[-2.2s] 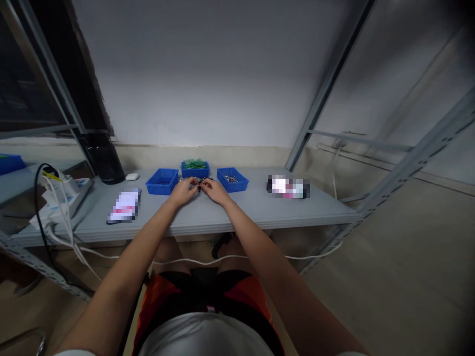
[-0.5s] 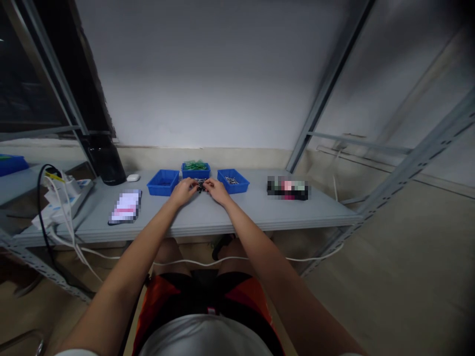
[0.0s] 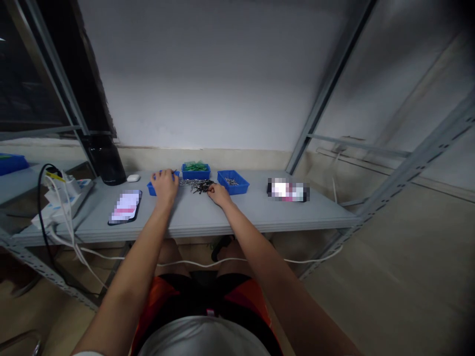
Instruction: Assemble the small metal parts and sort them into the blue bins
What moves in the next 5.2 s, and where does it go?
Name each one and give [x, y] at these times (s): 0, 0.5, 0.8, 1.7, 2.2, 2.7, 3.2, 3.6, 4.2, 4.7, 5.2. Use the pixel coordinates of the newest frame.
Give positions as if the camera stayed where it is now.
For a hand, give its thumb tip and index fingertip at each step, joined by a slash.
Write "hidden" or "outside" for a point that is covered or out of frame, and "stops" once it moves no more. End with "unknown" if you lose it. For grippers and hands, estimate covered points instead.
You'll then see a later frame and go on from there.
left hand: [175, 176]/[174, 175] [198, 191]/[200, 189] [199, 194]/[199, 193] [199, 192]/[199, 192] [199, 191]/[200, 190] [199, 190]/[199, 190] [199, 190]/[199, 190] [199, 190]/[199, 189] stops
right hand: [209, 193]/[207, 192] [209, 191]/[207, 190] [204, 190]/[202, 187] [203, 188]/[198, 188] stops

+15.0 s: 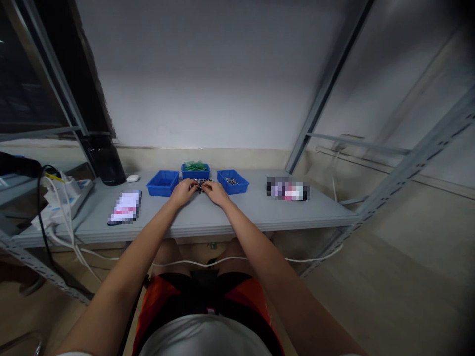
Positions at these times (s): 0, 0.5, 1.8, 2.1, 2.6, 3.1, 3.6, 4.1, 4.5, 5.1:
left hand: [197, 186]/[198, 186] [198, 190]/[199, 190] [198, 186]/[199, 186] [198, 187]/[199, 187] [199, 192]/[200, 192] [167, 175]/[164, 174] [197, 189]/[199, 188] stops

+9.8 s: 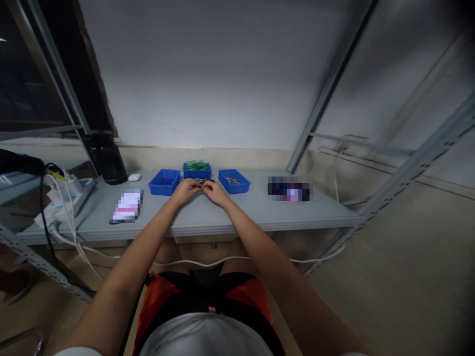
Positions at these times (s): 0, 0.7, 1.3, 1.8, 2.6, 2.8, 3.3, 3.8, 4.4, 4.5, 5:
left hand: [201, 189]/[201, 189] [195, 182]/[196, 182] [191, 182]/[192, 179] [201, 190]/[200, 190] stops

